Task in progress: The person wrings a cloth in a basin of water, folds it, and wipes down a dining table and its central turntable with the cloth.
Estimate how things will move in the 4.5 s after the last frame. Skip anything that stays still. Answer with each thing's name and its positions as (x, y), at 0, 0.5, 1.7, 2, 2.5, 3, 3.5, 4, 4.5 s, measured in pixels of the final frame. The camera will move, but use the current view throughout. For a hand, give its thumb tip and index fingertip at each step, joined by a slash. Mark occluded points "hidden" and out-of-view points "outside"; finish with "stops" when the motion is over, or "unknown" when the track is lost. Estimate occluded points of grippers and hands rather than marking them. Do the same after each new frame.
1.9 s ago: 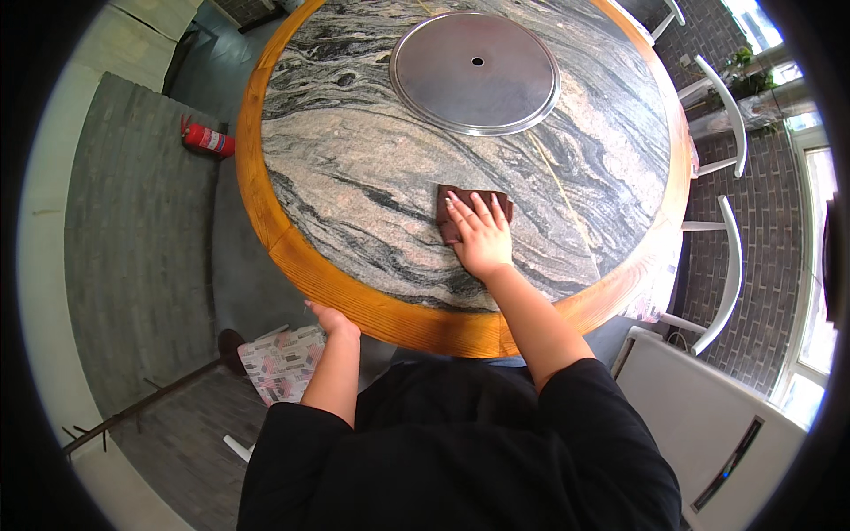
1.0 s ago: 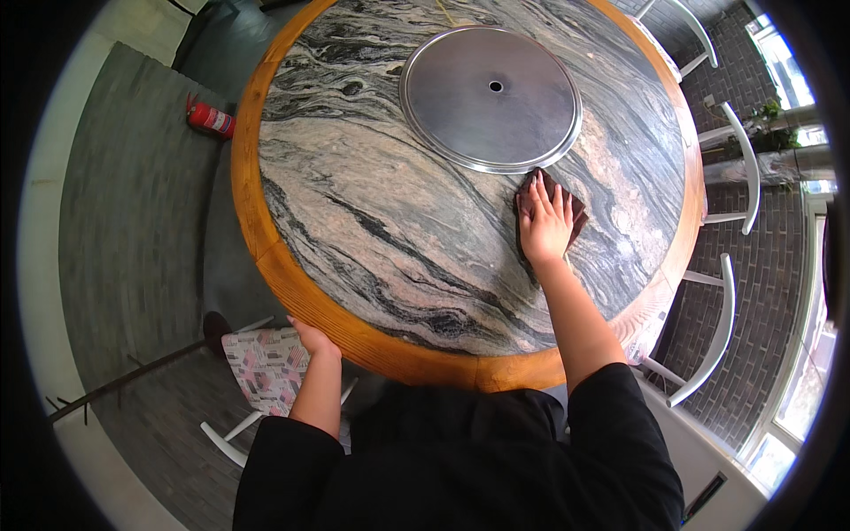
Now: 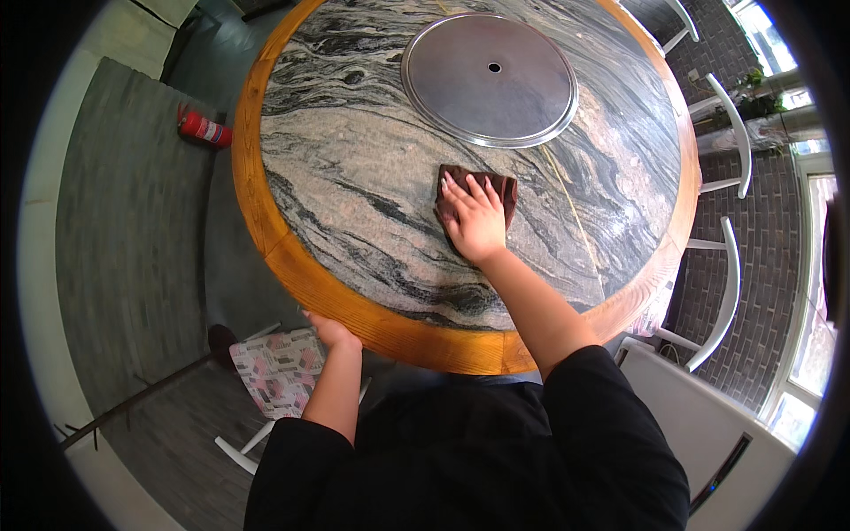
dark brown cloth: (477, 198) (462, 317) (507, 162) (583, 179) (504, 178) (451, 179) (592, 95) (523, 130) (495, 138)
left hand: (304, 309)/(320, 293) (307, 299)/(326, 275) (302, 314)/(317, 297) (303, 309)/(318, 298) (306, 311)/(321, 300) (309, 309)/(323, 301) (303, 316)/(318, 301) (301, 321)/(321, 307) (303, 287)/(285, 278)
right hand: (448, 217)/(446, 188) (437, 346)/(430, 317) (509, 183)/(494, 152) (586, 183)/(582, 154) (477, 176)/(484, 153) (472, 151)/(454, 151) (582, 107)/(595, 84) (498, 148)/(504, 118) (481, 159)/(479, 139)

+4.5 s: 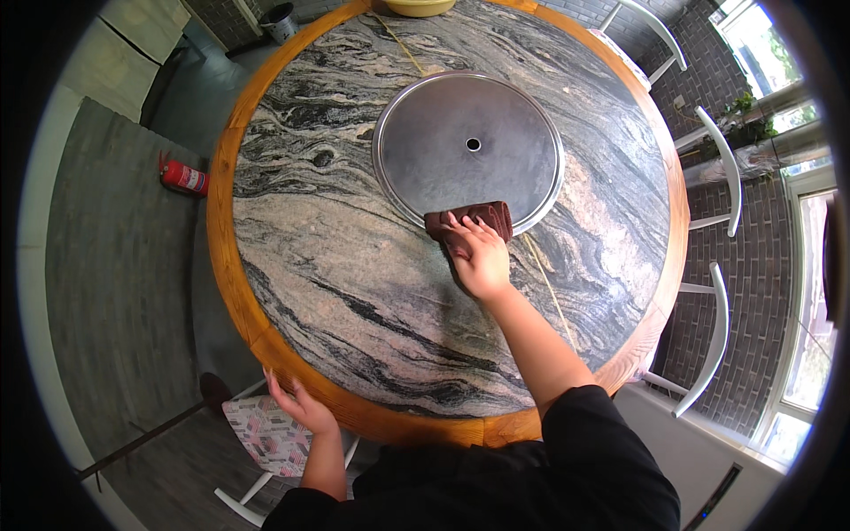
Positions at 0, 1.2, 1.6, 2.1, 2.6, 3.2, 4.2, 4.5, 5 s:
dark brown cloth: (469, 224) (483, 95) (405, 120) (413, 125) (542, 115) (411, 167) (520, 153) (550, 154) (475, 177)
left hand: (287, 381)/(269, 369) (480, 274)/(450, 229) (480, 275)/(449, 230) (481, 275)/(448, 224) (482, 278)/(449, 229) (479, 277)/(450, 227) (481, 279)/(444, 224) (488, 280)/(454, 230) (483, 276)/(459, 230)
right hand: (455, 248)/(453, 227) (467, 99)/(471, 87) (384, 145)/(379, 133) (419, 152)/(398, 132) (543, 132)/(542, 105) (412, 198)/(394, 174) (531, 167)/(516, 146) (548, 178)/(545, 151) (466, 205)/(462, 176)

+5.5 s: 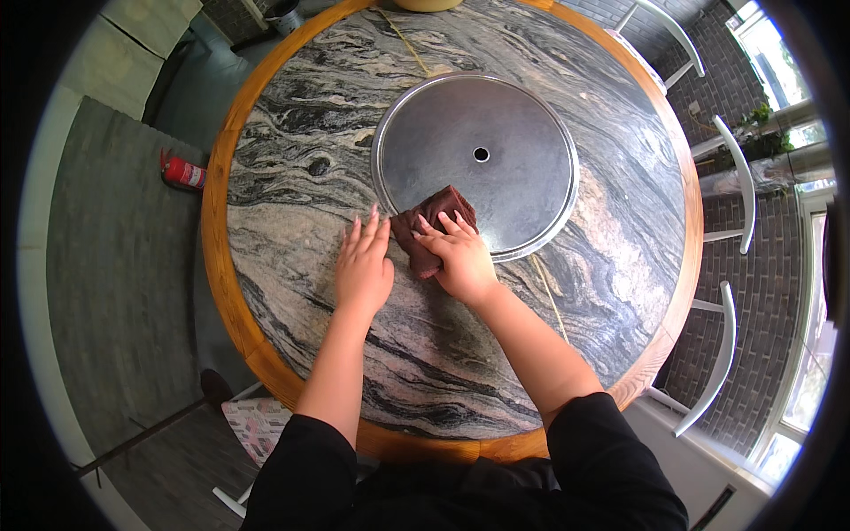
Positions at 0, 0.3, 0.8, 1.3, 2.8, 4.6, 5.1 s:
dark brown cloth: (433, 227) (464, 249) (561, 207) (556, 134) (389, 198) (558, 166) (523, 247)
left hand: (379, 257)/(380, 219) (392, 242)/(404, 205) (393, 243)/(406, 206) (395, 249)/(408, 210) (378, 317)/(390, 289) (401, 267)/(426, 231) (404, 265)/(428, 229)
right hand: (431, 263)/(418, 238) (470, 281)/(457, 256) (563, 230)/(557, 201) (534, 139)/(548, 115) (392, 237)/(367, 216) (551, 193)/(553, 159) (517, 277)/(511, 241)

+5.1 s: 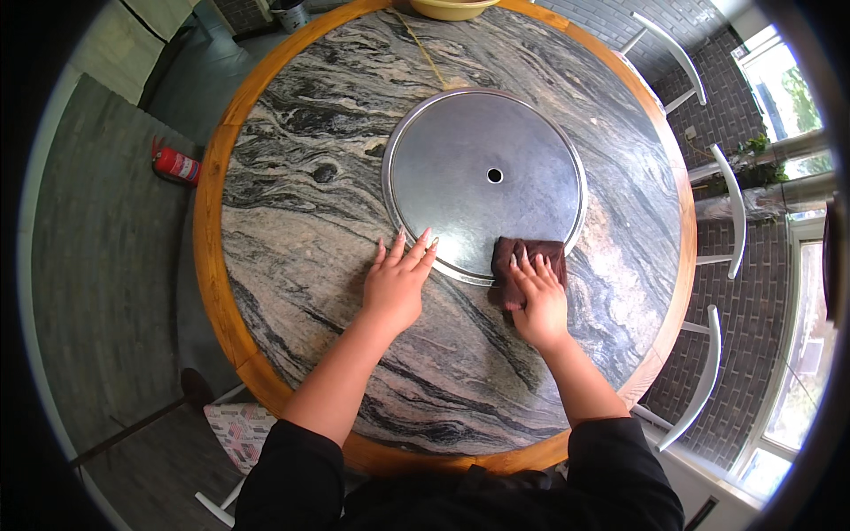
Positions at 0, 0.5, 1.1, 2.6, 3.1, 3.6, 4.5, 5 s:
dark brown cloth: (527, 269) (538, 225) (542, 172) (516, 108) (436, 172) (439, 228) (402, 284) (352, 275)
left hand: (407, 281)/(434, 246) (408, 282)/(434, 248) (414, 284)/(438, 249) (422, 283)/(444, 249) (415, 286)/(436, 253) (364, 372)/(381, 351) (222, 380)/(228, 368) (185, 325)/(189, 325)
right hand: (519, 298)/(517, 263) (560, 206)/(582, 181) (524, 175)/(537, 151) (514, 95)/(524, 97) (428, 186)/(427, 166) (438, 233)/(447, 239) (406, 280)/(414, 288) (347, 266)/(356, 274)

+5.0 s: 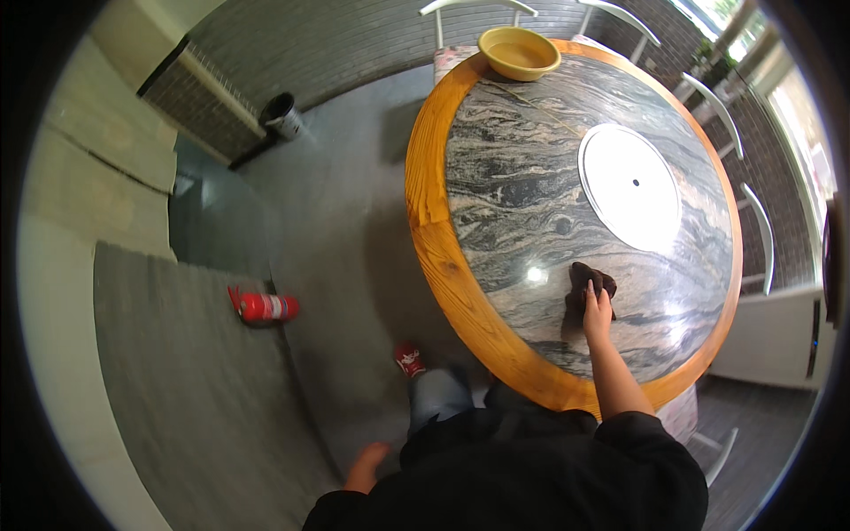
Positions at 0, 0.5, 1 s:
dark brown cloth: (590, 287) (544, 299) (538, 243)
left hand: (390, 445)/(389, 444) (290, 334)/(295, 331) (291, 212)/(294, 212)
right hand: (589, 282)/(586, 287) (532, 289)/(554, 288) (529, 231)/(550, 237)

